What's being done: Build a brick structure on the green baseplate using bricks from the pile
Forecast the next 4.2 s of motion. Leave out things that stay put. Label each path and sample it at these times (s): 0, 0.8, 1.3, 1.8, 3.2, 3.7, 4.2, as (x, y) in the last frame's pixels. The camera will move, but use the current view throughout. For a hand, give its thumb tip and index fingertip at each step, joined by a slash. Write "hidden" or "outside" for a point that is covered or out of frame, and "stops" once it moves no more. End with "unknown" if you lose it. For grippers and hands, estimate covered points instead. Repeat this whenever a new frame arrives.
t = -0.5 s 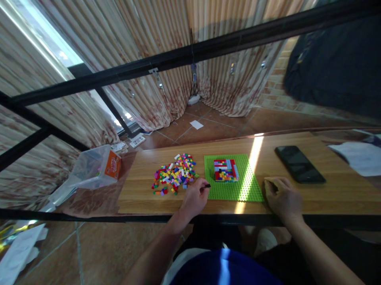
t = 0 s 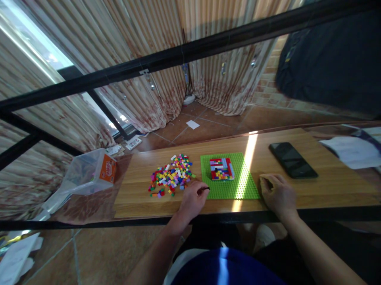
dark red brick: (206, 188) (219, 168) (219, 167) (219, 168) hidden hidden hidden
left hand: (207, 190)/(209, 191) (218, 174)/(221, 172) (218, 170)/(220, 169) (216, 170)/(218, 167) (217, 167)/(216, 166) (174, 177)/(177, 177) (165, 174)/(170, 170)

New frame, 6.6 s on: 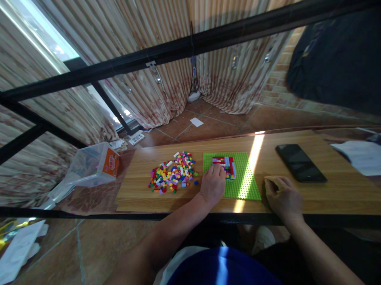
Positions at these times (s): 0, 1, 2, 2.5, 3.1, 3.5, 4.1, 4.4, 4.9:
light blue brick: hidden hidden (198, 185) (186, 188) (179, 183) (181, 184) (184, 187) stops
left hand: (222, 175)/(223, 172) (193, 197)/(198, 197) (196, 186)/(201, 184) (187, 190)/(191, 188) (180, 183)/(183, 177) (182, 177)/(186, 169) (182, 173)/(184, 170) (181, 171)/(183, 170) (196, 172)/(201, 173)

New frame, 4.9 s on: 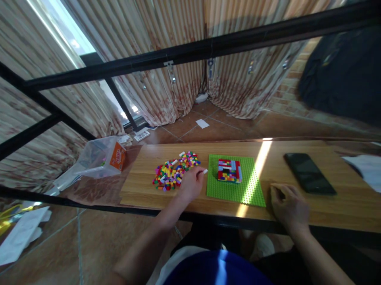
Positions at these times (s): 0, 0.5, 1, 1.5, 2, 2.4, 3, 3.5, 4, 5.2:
white brick: (205, 171) (229, 170) (234, 171) (235, 172) (237, 173) hidden hidden hidden hidden hidden
left hand: (202, 172)/(206, 174) (228, 171)/(229, 174) (234, 173)/(234, 176) (238, 176)/(237, 175) (237, 177)/(239, 177) (237, 179)/(238, 178) (224, 197)/(229, 189) (244, 189)/(238, 171) (241, 188)/(239, 172) (190, 188)/(190, 186)

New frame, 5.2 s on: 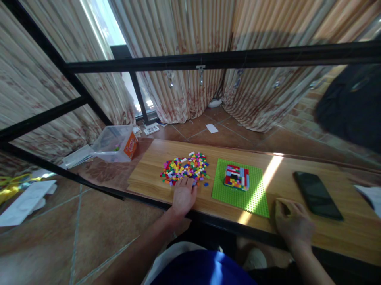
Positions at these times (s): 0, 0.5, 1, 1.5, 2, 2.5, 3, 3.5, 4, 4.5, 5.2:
right hand: (279, 203)/(277, 200) (280, 202)/(278, 200) (244, 176)/(247, 173) (243, 177)/(246, 175) (244, 178)/(247, 177) (215, 172)/(214, 170) (193, 163)/(192, 162) (205, 169)/(199, 170) (202, 166)/(199, 166) (195, 165)/(194, 164) (233, 176)/(231, 176)

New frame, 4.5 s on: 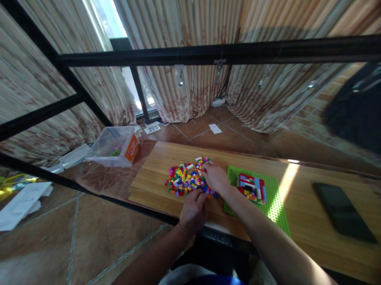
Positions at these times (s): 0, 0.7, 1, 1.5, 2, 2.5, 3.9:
orange brick: hidden (249, 187) (256, 190) (254, 188) (255, 189) (253, 188) (251, 189)
right hand: (204, 172)/(202, 170) (249, 189)/(246, 187) (259, 191)/(255, 189) (256, 189)/(251, 188) (262, 187)/(260, 185) (257, 185)/(261, 185) (289, 214)/(284, 210)

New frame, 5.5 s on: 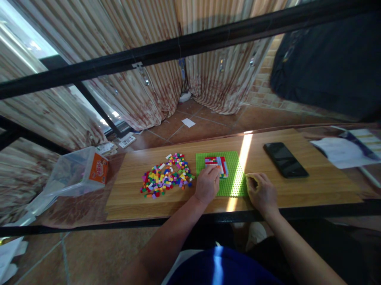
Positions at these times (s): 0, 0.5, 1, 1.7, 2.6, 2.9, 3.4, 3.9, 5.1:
left hand: (219, 174)/(223, 172) (221, 174)/(224, 176) (220, 176)/(223, 174) (180, 197)/(185, 193) (188, 184)/(190, 180) (176, 186)/(178, 181) (175, 171)/(176, 168) (178, 167)/(178, 167) (217, 177)/(223, 171)

